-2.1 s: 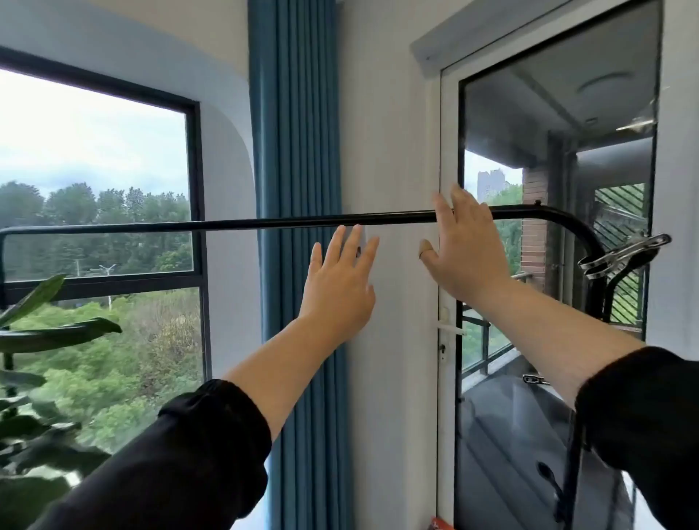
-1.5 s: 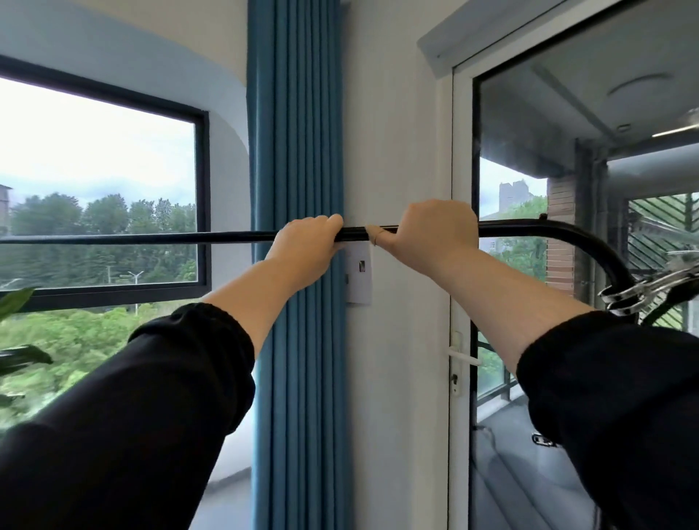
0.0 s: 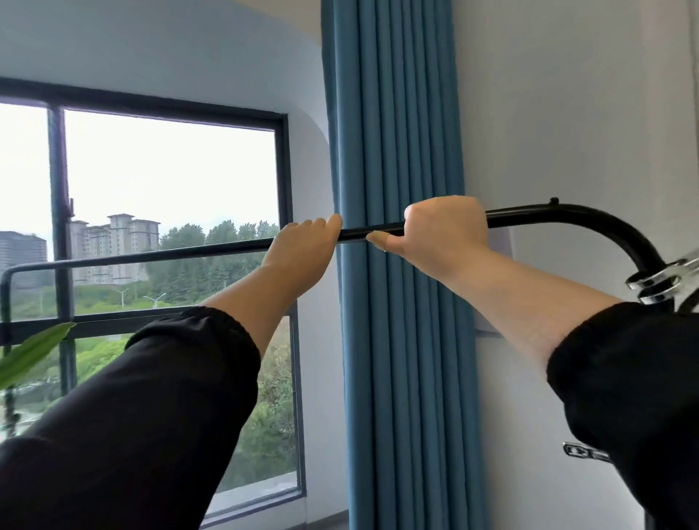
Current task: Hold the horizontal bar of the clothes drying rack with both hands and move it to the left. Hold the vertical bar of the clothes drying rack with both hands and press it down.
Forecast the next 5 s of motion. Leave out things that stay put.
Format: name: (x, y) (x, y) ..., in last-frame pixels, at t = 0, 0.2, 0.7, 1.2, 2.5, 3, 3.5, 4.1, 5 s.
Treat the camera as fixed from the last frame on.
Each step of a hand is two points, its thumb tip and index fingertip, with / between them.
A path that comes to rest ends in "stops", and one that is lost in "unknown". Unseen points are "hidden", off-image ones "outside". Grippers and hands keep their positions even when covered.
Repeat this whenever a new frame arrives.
black metal clothes drying rack: (352, 235) (351, 238) (304, 247) (237, 256) (439, 359) (451, 419) (395, 418) (311, 414) (175, 396)
left hand: (316, 239)/(326, 233) (317, 241)/(327, 235) (280, 249)/(285, 243) (215, 257)/(220, 253) (439, 384)/(433, 380) (427, 446)/(420, 462) (378, 441)/(374, 448) (306, 439)/(310, 436) (191, 426)/(202, 425)
right hand: (367, 235)/(428, 241) (366, 238)/(419, 244) (317, 247)/(359, 253) (244, 253)/(278, 259) (439, 292)/(450, 279) (402, 348)/(424, 361) (352, 341)/(370, 354) (282, 342)/(296, 356) (165, 338)/(170, 349)

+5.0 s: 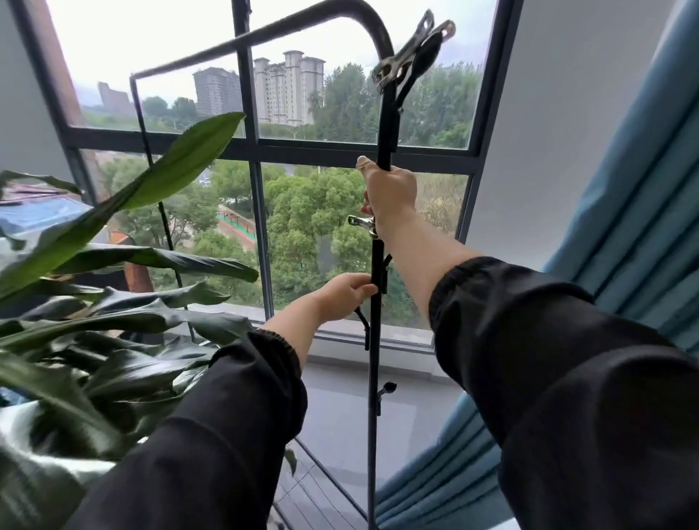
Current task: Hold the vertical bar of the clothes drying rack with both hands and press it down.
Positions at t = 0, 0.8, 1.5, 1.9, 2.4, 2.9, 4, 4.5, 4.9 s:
black metal clothes drying rack: (378, 257) (548, 291) (599, 344) (599, 344) (599, 344) (599, 344) (437, 319) (460, 273) (461, 251)
blue pleated curtain: (623, 273) (641, 274) outside outside outside (634, 284) stops
left hand: (373, 287)/(384, 289) (460, 301)/(461, 309) (523, 366)/(477, 315) (616, 401)/(589, 342) (672, 421)/(671, 378) (461, 461)/(472, 460) (409, 348)/(409, 348) (438, 309)/(438, 312) (451, 289)/(450, 291)
right hand: (356, 162)/(363, 180) (531, 264)/(551, 270) outside outside outside (491, 338)/(469, 324) (393, 264)/(401, 273) (427, 241)/(431, 246) (444, 230)/(448, 234)

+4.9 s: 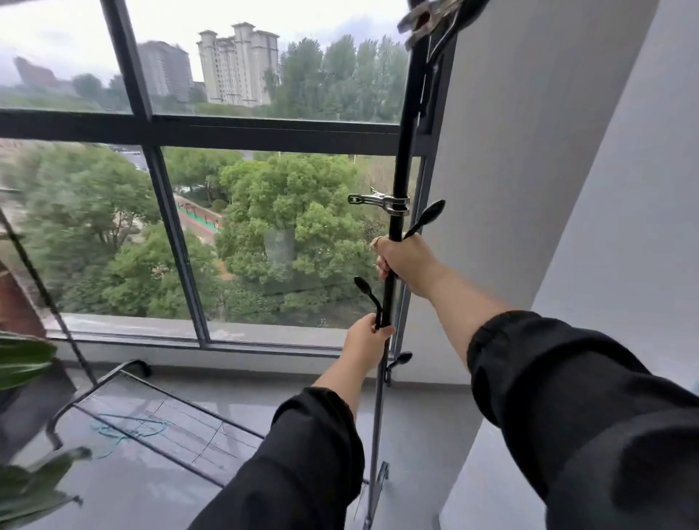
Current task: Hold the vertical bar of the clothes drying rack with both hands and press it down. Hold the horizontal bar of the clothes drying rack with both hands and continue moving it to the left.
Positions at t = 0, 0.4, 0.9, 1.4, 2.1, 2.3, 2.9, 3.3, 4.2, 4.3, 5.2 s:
black metal clothes drying rack: (389, 295) (423, 265) (446, 259) (444, 223) outside outside (329, 13) (354, 22) (342, 29) (350, 30) (399, 40)
left hand: (391, 325)/(391, 325) (416, 305)/(414, 305) (418, 290)/(415, 297) (349, 221)/(357, 230) (301, 44)/outside (292, 41)/outside (295, 17)/(304, 12) (314, 43)/(330, 17) (321, 29)/(322, 30) (330, 30)/(330, 31) (383, 38)/(382, 36)
right hand: (375, 244)/(380, 251) (408, 235)/(418, 232) (428, 225)/(441, 259) (441, 177)/(435, 196) outside (366, 5)/outside (369, 24)/(372, 28) (391, 33)/(396, 31) (358, 30)/(380, 36) (365, 29)/(388, 31) (415, 39)/(430, 36)

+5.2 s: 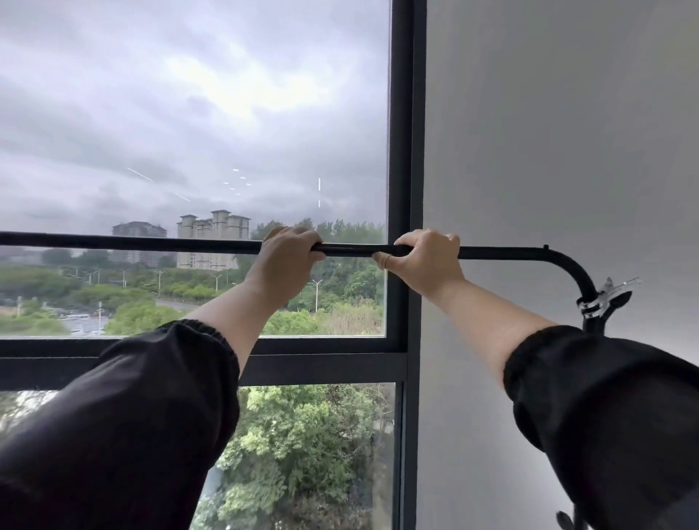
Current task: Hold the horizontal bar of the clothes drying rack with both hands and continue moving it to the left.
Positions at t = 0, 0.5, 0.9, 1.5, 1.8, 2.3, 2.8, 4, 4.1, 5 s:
black metal clothes drying rack: (347, 250) (245, 249) (176, 246) (140, 245) (144, 243) (127, 244) (123, 244) (213, 245) (245, 246) (250, 255)
left hand: (320, 246)/(319, 243) (189, 258)/(203, 237) (125, 239)/(143, 232) (84, 239)/(106, 237) (80, 238)/(104, 234) (70, 240)/(83, 232) (52, 237)/(79, 227) (174, 256)/(179, 231) (206, 255)/(212, 229) (184, 362)/(184, 246)
right hand: (374, 249)/(395, 242) (270, 252)/(302, 247) (183, 245)/(233, 261) (181, 240)/(215, 259) (183, 237)/(210, 263) (171, 238)/(192, 261) (172, 242)/(193, 264) (223, 256)/(255, 242) (261, 260)/(290, 240) (315, 357)/(347, 258)

